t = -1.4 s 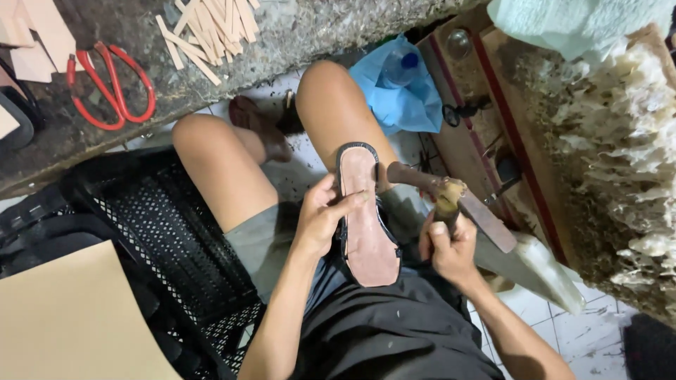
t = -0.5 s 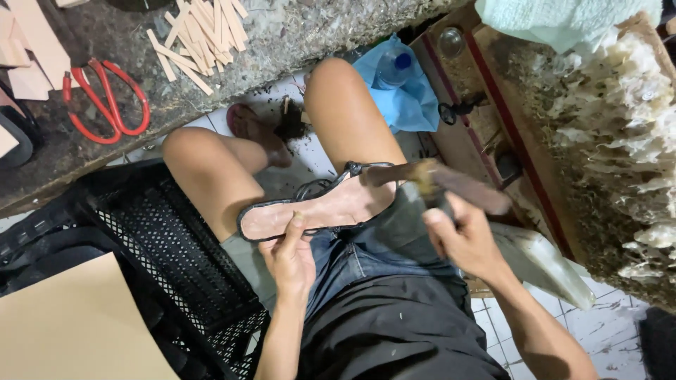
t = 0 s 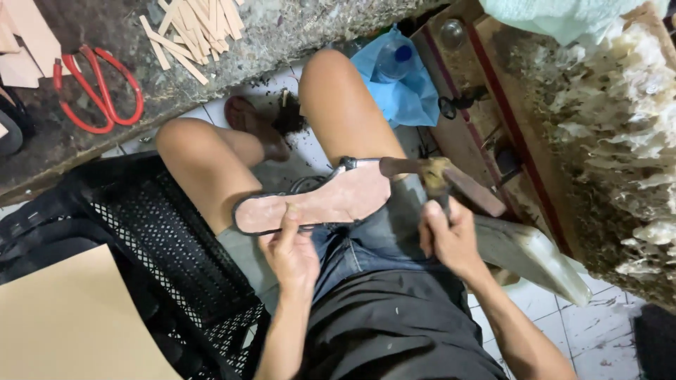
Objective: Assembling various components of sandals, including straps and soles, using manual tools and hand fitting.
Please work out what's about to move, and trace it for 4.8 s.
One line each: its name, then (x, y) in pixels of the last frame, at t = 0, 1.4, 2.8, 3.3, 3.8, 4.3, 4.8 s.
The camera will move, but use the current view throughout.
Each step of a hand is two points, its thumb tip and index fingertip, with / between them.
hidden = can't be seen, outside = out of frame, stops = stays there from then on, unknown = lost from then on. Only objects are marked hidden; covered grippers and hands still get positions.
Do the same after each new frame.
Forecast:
black-strapped sandal with pink insole: (315, 202) (326, 210) (274, 197) (277, 197) (287, 206) (297, 200) (298, 196)
hammer with black handle: (437, 187) (396, 225) (293, 18) stops
thin beige strip: hidden hidden hidden (130, 15) (256, 197) (272, 217) (280, 209)
left hand: (293, 217)/(277, 206) (316, 215)/(310, 209) (236, 218)/(232, 210) (237, 219)/(234, 212) (263, 231)/(241, 204) (278, 239)/(259, 208) (270, 215)/(262, 206)
right hand: (441, 199)/(429, 241) (392, 237)/(409, 247) (163, 1)/(174, 8) (156, 5)/(162, 9) (274, 190)/(271, 184) (289, 206)/(285, 206) (290, 205)/(288, 201)

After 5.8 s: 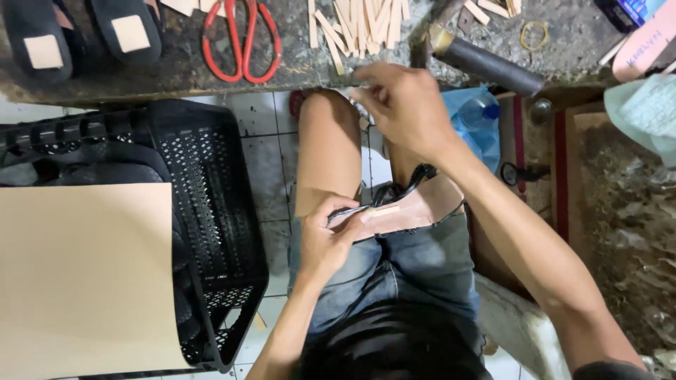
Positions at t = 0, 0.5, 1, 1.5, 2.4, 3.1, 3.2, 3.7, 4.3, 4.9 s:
black-strapped sandal with pink insole: (399, 213) (391, 207) (393, 208) (404, 211) (401, 209) (397, 211) (396, 218) (411, 283) (458, 301) (588, 316)
thin beige strip: (381, 212) (376, 206) (373, 207) (382, 213) (380, 213) (381, 212) (385, 219) (421, 275) (466, 297) (596, 315)
thin beige strip: hidden hidden (374, 34) (384, 237) (384, 231) (389, 229) (394, 232) (397, 282) (444, 296) (582, 304)
left hand: (365, 214)/(358, 206) (359, 212)/(353, 203) (353, 209)/(352, 205) (358, 212)/(359, 204) (372, 233)/(359, 204) (374, 233)/(358, 200) (377, 237)/(361, 200) (401, 259)/(390, 212) (451, 269)/(446, 258) (604, 276)/(591, 276)
right hand: (355, 97)/(355, 80) (303, 41)/(314, 37) (364, 55)/(365, 35) (403, 239)/(394, 230) (401, 229)/(403, 217) (398, 216)/(398, 188) (404, 218)/(400, 194) (417, 281)/(425, 251) (468, 281)/(475, 279) outside

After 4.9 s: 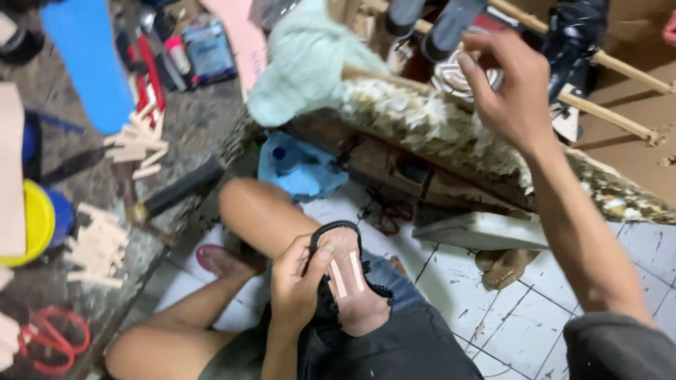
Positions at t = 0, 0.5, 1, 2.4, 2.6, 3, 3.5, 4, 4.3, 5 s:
black-strapped sandal with pink insole: (351, 280) (421, 198) (355, 249) outside outside outside outside outside outside (265, 344)
thin beige strip: (357, 271) (426, 183) (361, 234) hidden hidden hidden hidden hidden hidden hidden
thin beige strip: (338, 278) (406, 186) (341, 239) hidden hidden hidden hidden hidden hidden hidden
black heeled sole: (452, 23) (455, 15) (465, 139) outside outside outside outside outside outside (273, 367)
left hand: (325, 249)/(331, 250) (403, 148)/(406, 154) (333, 201)/(330, 218) outside/(203, 371) outside/(210, 369) outside/(209, 373) outside/(200, 375) outside outside outside
right hand: (461, 62)/(458, 48) (486, 10)/outside (475, 146)/(459, 116) outside/(264, 333) outside/(264, 333) outside/(262, 336) outside/(263, 337) outside/(254, 353) outside/(248, 377) (307, 342)/(259, 306)

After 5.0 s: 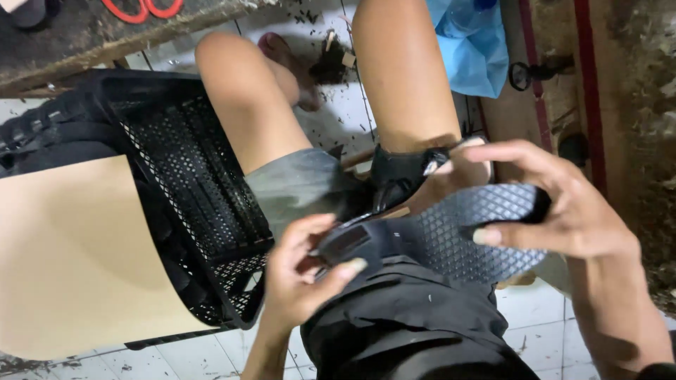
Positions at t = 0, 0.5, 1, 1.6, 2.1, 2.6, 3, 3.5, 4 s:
black-strapped sandal with pink insole: (407, 197) (415, 200) (415, 189) (418, 191) (415, 189) (420, 188) (422, 192) (409, 195) (398, 198)
black heeled sole: (438, 234) (440, 225) (438, 215) (439, 221) (436, 214) (437, 211) (437, 215) (424, 220) (409, 227)
left hand: (355, 266)/(334, 222) (407, 251)/(402, 215) (406, 249)/(397, 214) (411, 246)/(402, 221) (410, 241)/(400, 228) (418, 234)/(407, 229) (423, 238)/(407, 225) (414, 234)/(391, 237) (398, 229)/(372, 241)
right hand: (485, 240)/(468, 160) (485, 229)/(469, 215) (434, 224)/(448, 209) (437, 218)/(445, 211) (441, 214)/(449, 204) (465, 197)/(472, 190) (463, 211)/(468, 193) (444, 218)/(448, 197) (432, 221)/(436, 198)

